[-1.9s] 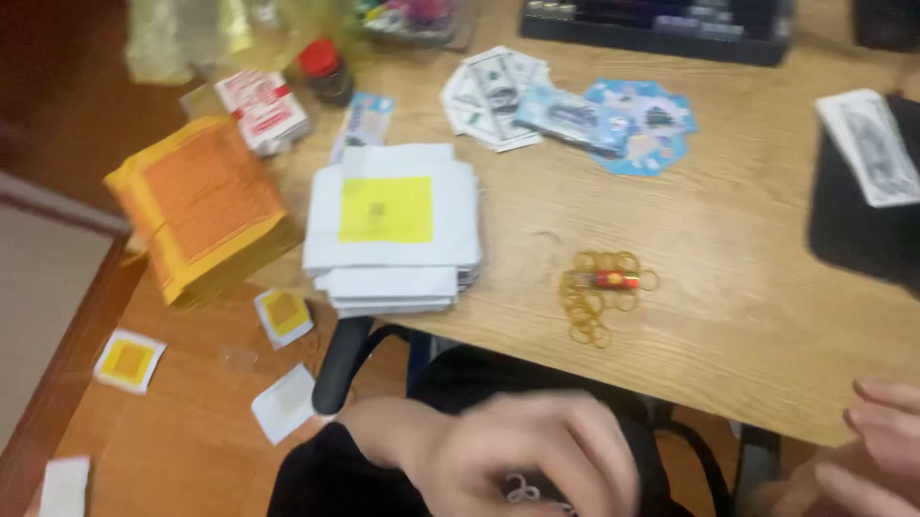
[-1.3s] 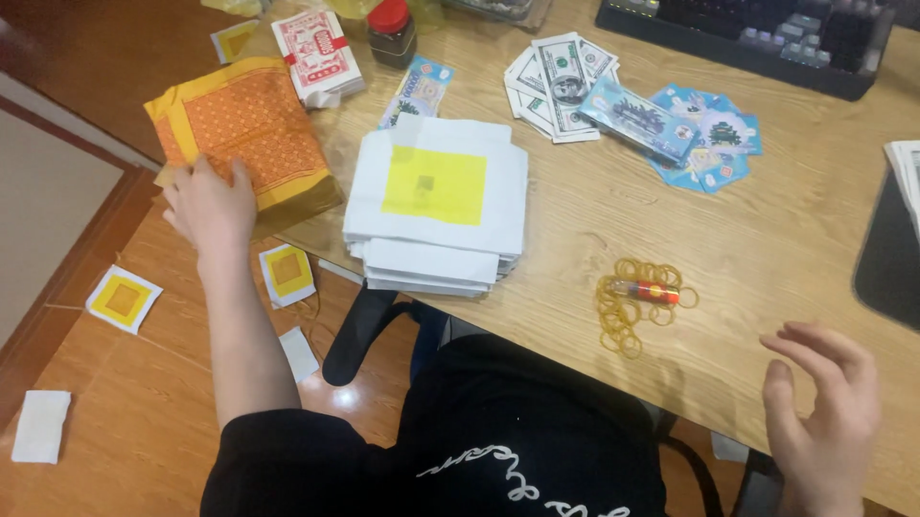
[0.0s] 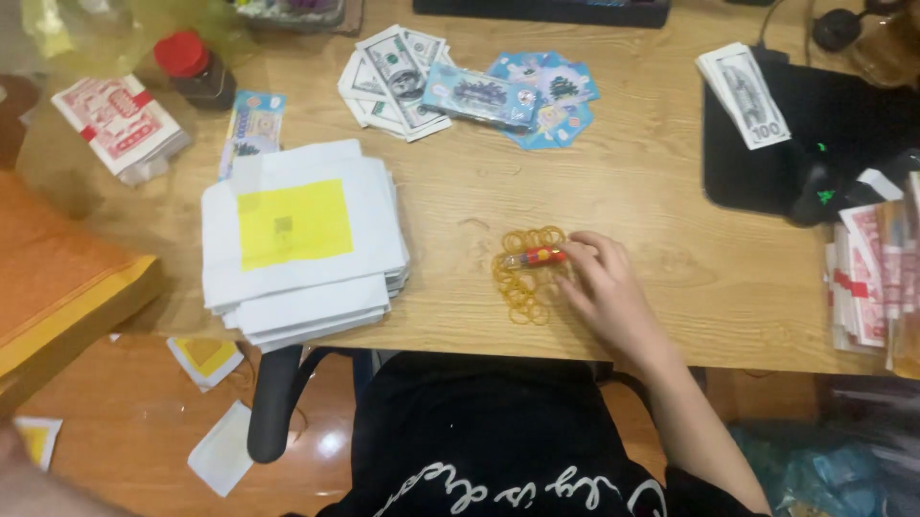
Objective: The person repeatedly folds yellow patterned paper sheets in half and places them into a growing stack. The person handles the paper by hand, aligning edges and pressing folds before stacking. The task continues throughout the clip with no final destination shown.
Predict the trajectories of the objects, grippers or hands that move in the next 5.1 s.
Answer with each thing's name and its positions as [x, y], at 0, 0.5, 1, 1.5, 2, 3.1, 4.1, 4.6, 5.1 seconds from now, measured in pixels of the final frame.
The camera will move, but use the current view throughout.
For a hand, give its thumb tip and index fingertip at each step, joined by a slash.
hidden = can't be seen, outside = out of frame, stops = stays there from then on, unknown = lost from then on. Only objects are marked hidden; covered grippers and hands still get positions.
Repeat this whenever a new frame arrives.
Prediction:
tied bundle of yellow patterned paper: [168, 246] [305, 240] [494, 232] [519, 252] [549, 274] [541, 283] [551, 284] stops
red lighter: [535, 257] [523, 260] [557, 252] [598, 242] [646, 230] [642, 145] stops
right hand: [560, 281]/[557, 248] [547, 270]/[545, 246] [575, 271]/[542, 241] [587, 256]/[565, 236] [649, 236]/[652, 222] [531, 355]/[524, 320] [534, 350]/[518, 324] [529, 352]/[518, 324] [588, 354]/[582, 339]

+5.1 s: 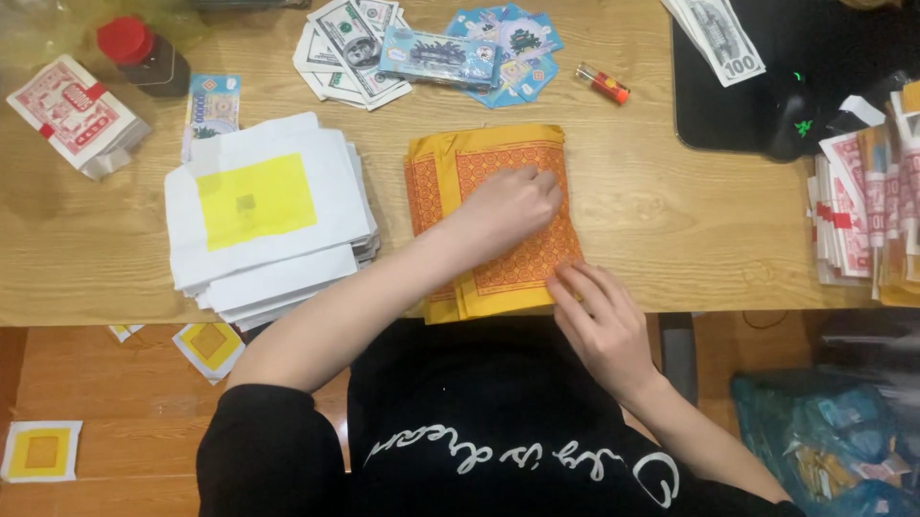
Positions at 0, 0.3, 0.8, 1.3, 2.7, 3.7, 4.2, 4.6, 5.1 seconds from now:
sheaf of yellow patterned paper: hidden hidden [507, 227] [508, 247] [496, 251] [504, 274] [511, 303] [515, 340] [573, 357]
left hand: [540, 198]/[541, 204] [548, 206]/[550, 214] [536, 377]/[527, 395] [524, 329]/[537, 338] [501, 337]/[500, 340] [520, 350]/[509, 327] [520, 345]/[498, 339] [518, 346]/[488, 352] [519, 385]/[468, 331]
right hand: [556, 298]/[548, 282] [537, 305]/[527, 295] [528, 310]/[517, 296] [520, 341]/[510, 328] [561, 291]/[568, 278] [544, 344]/[517, 319] [551, 377]/[519, 348] [555, 419]/[520, 390] [702, 382]/[620, 347]

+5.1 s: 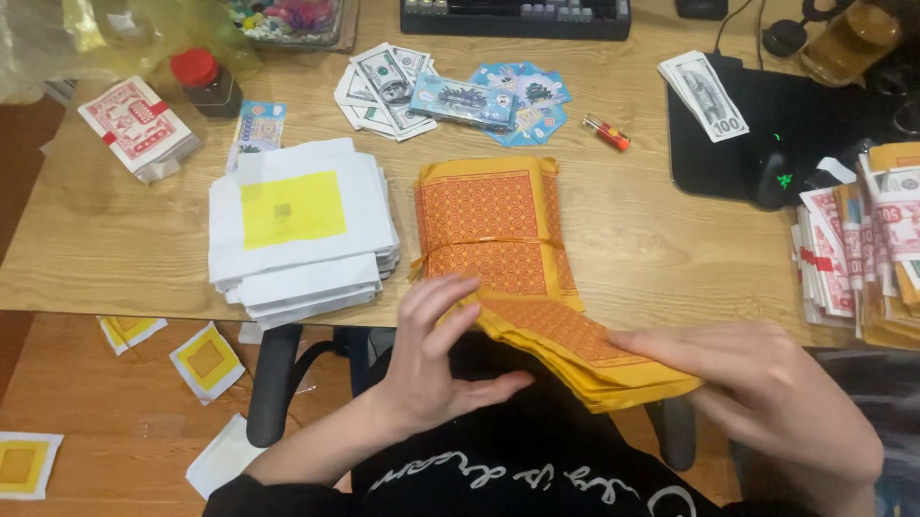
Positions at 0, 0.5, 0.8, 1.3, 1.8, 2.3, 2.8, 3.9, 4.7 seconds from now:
sheaf of yellow patterned paper: [575, 349] [560, 262] [530, 247] [553, 174] [544, 182] [526, 236] [519, 240] [516, 234] [511, 236]
left hand: [525, 374]/[484, 314] [490, 248]/[471, 275] [478, 218]/[473, 219] [572, 277]/[550, 193] [555, 250]/[545, 185] [556, 282]/[554, 227] [543, 271]/[543, 224] [538, 260]/[534, 218] [546, 265]/[532, 221]
right hand: [691, 374]/[617, 337] [650, 306]/[627, 220] [582, 254]/[584, 216] [555, 259]/[591, 197] [535, 283]/[569, 205] [540, 310]/[575, 226] [539, 300]/[566, 223] [537, 292]/[561, 217] [527, 301]/[554, 224]

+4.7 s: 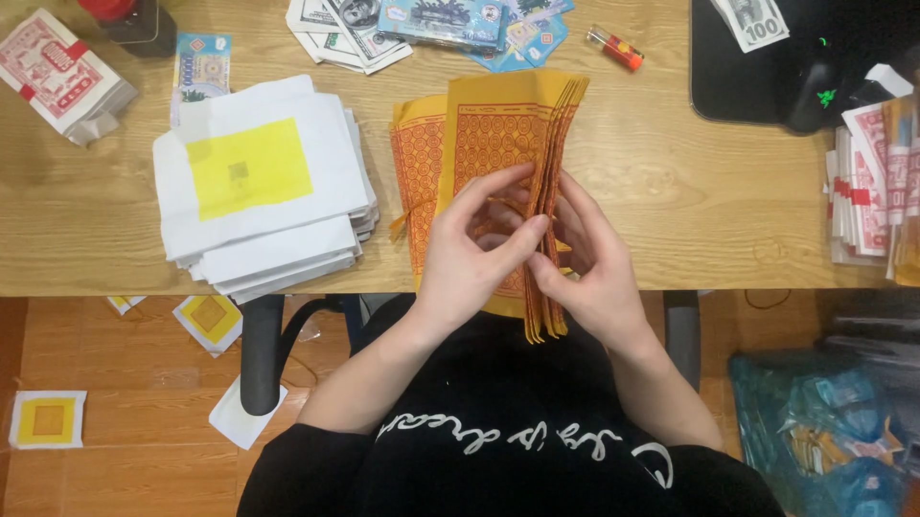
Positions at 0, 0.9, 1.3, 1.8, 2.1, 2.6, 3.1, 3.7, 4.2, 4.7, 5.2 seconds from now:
sheaf of yellow patterned paper: [503, 187] [503, 189] [500, 214] [391, 196] [416, 198] [678, 200] [775, 110] [732, 185] [742, 193] [730, 190] [721, 182]
sheaf of yellow patterned paper: hidden [555, 198] [572, 217] [723, 164] [706, 187] [632, 170] stops
left hand: [546, 222]/[529, 167] [524, 227]/[532, 186] [500, 231]/[509, 190] [366, 187]/[373, 151] [403, 190]/[410, 155] [606, 184]/[606, 150] [735, 208]/[729, 107] [619, 280]/[645, 228] [641, 307]/[667, 268] [637, 287]/[651, 247] [627, 293]/[653, 259]
right hand: [525, 261]/[555, 169] [534, 257]/[556, 181] [617, 240]/[627, 174] [747, 216]/[720, 167] [711, 258]/[694, 207] [704, 248]/[733, 199] [773, 218]/[787, 193] [759, 261]/[748, 246] [749, 274]/[780, 259] [766, 263]/[750, 274] [809, 258]/[808, 258]

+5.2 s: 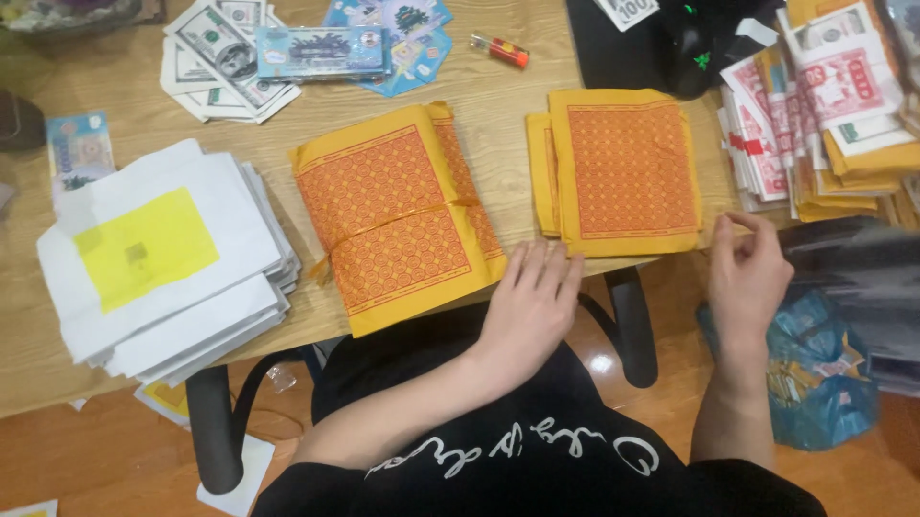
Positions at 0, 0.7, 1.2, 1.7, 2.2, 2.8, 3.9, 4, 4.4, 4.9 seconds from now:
sheaf of yellow patterned paper: hidden [383, 215] [395, 231] [409, 250] [423, 266] [417, 280] [531, 271] [515, 227] [433, 173] [465, 205]
left hand: [561, 292]/[575, 254] [419, 302]/[422, 273] [421, 318]/[426, 297] [348, 268]/[351, 253] [337, 249]/[339, 248] [432, 227]/[433, 227] [393, 283]/[436, 245] [384, 311]/[420, 227] [414, 235]/[408, 204] [485, 267]/[437, 173]
right hand: [720, 220]/[720, 219] [490, 249]/[471, 235] [482, 262]/[436, 253] [493, 285]/[472, 284] [511, 311]/[482, 308] [472, 352]/[453, 339] [581, 258]/[619, 222] [579, 183]/[649, 100] [484, 210]/[482, 142] [448, 215]/[480, 221]

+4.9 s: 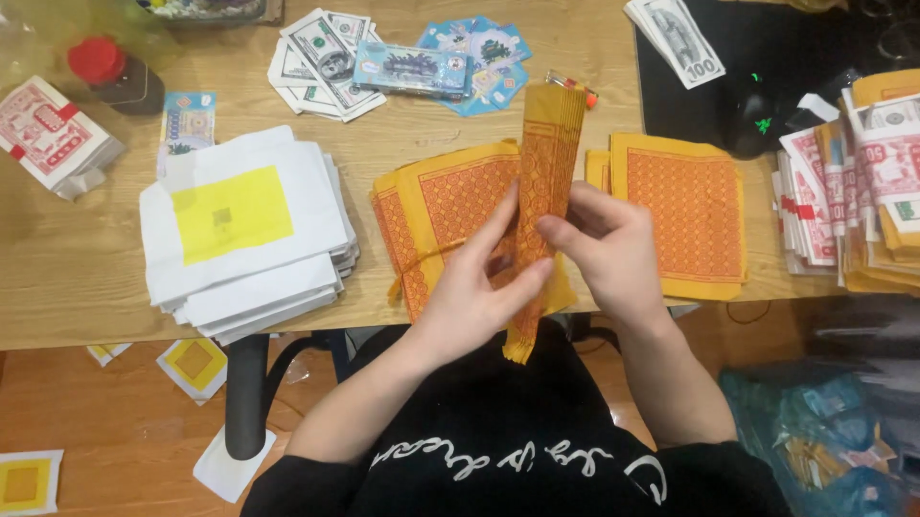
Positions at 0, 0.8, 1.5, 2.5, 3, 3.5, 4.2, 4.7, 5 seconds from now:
sheaf of yellow patterned paper: [539, 215] [526, 225] [527, 226] [466, 205] [452, 204] [519, 226] [692, 211] [683, 213] [683, 213]
sheaf of yellow patterned paper: hidden hidden hidden [733, 162] [683, 208] [609, 202] stops
left hand: [550, 273]/[517, 184] [539, 266]/[515, 193] [539, 262]/[519, 196] [402, 216]/[400, 196] [379, 224]/[375, 200] [474, 236]/[452, 216] [547, 297]/[559, 247] [527, 329]/[540, 295] [502, 342]/[517, 294]
right hand: [522, 221]/[550, 232] [525, 235]/[530, 192] [526, 243]/[530, 190] [782, 192]/[802, 173] [713, 255]/[725, 237] [574, 355]/[617, 297] [693, 272]/[703, 300] [729, 300]/[694, 320] [746, 214]/[741, 214]

